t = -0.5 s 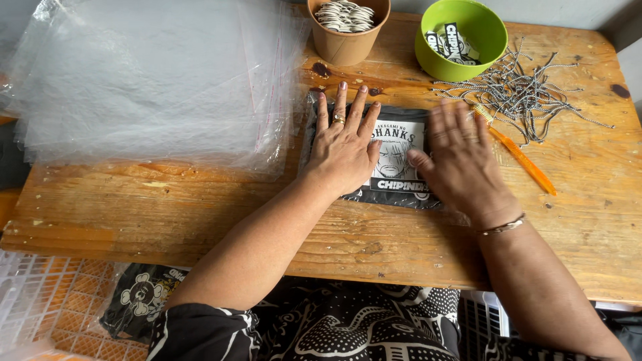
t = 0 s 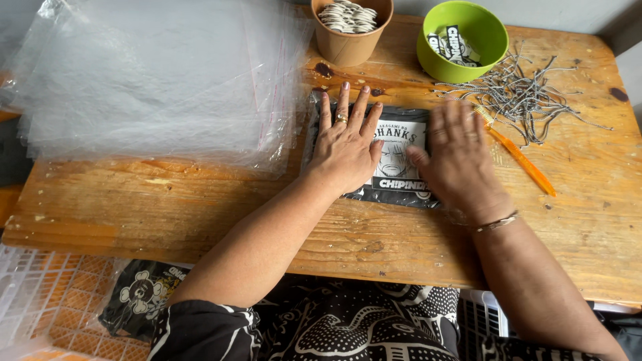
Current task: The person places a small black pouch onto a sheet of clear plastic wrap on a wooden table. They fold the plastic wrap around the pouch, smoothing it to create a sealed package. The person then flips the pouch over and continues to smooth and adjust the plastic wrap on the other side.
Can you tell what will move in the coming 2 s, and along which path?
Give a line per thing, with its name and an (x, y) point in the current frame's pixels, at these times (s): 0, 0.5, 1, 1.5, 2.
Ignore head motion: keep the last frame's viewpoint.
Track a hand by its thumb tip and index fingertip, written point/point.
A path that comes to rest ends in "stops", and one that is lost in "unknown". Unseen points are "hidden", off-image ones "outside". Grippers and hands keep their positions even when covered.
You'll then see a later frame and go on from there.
left hand: (380, 141)/(378, 104) (377, 131)/(370, 101) (370, 133)/(346, 99) (379, 129)/(351, 89) (400, 146)/(379, 109)
right hand: (403, 144)/(430, 107) (399, 146)/(401, 113) stops

